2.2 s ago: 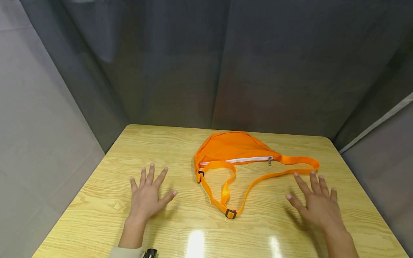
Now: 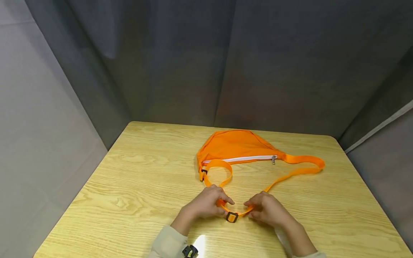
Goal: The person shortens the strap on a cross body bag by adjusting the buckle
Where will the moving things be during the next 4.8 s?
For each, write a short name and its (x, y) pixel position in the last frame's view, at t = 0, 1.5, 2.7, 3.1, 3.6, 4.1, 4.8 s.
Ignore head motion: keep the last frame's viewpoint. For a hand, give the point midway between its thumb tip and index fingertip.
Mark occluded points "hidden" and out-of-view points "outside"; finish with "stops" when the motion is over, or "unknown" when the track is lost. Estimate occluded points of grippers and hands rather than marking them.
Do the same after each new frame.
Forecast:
left hand: (235, 207) (232, 193) (236, 200) (237, 202) (234, 201) (236, 203) (233, 199)
right hand: (252, 208) (256, 193) (250, 197) (244, 197) (252, 199) (244, 199) (251, 197)

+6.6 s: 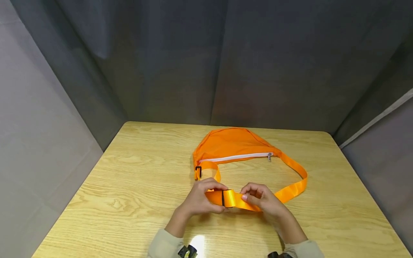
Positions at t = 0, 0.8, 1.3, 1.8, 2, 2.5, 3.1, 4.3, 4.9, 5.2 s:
left hand: (232, 198) (233, 196) (232, 196) (227, 192) (223, 192) (215, 191) (229, 195) (212, 192) (234, 196) (232, 197)
right hand: (246, 195) (239, 195) (236, 197) (236, 196) (238, 196) (241, 196) (238, 198) (240, 197) (235, 197) (240, 194)

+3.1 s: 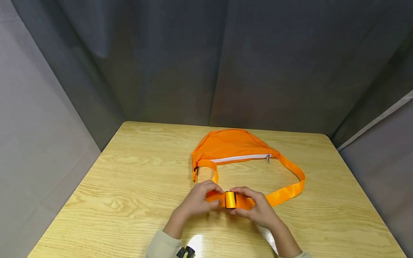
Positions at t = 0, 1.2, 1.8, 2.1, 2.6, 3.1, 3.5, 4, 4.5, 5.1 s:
left hand: (227, 196) (210, 193) (232, 197) (230, 198) (228, 199) (231, 200) stops
right hand: (237, 200) (238, 199) (234, 198) (239, 196) (246, 196) (239, 196) (244, 196) (246, 196) (240, 197) (238, 194)

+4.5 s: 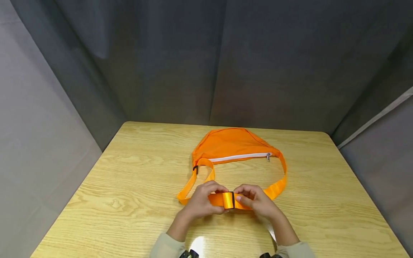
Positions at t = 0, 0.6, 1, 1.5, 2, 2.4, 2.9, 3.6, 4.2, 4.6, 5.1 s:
left hand: (232, 199) (232, 198) (231, 198) (231, 198) (227, 195) (221, 195) (218, 196) (223, 195) (217, 196) (233, 198) (233, 199)

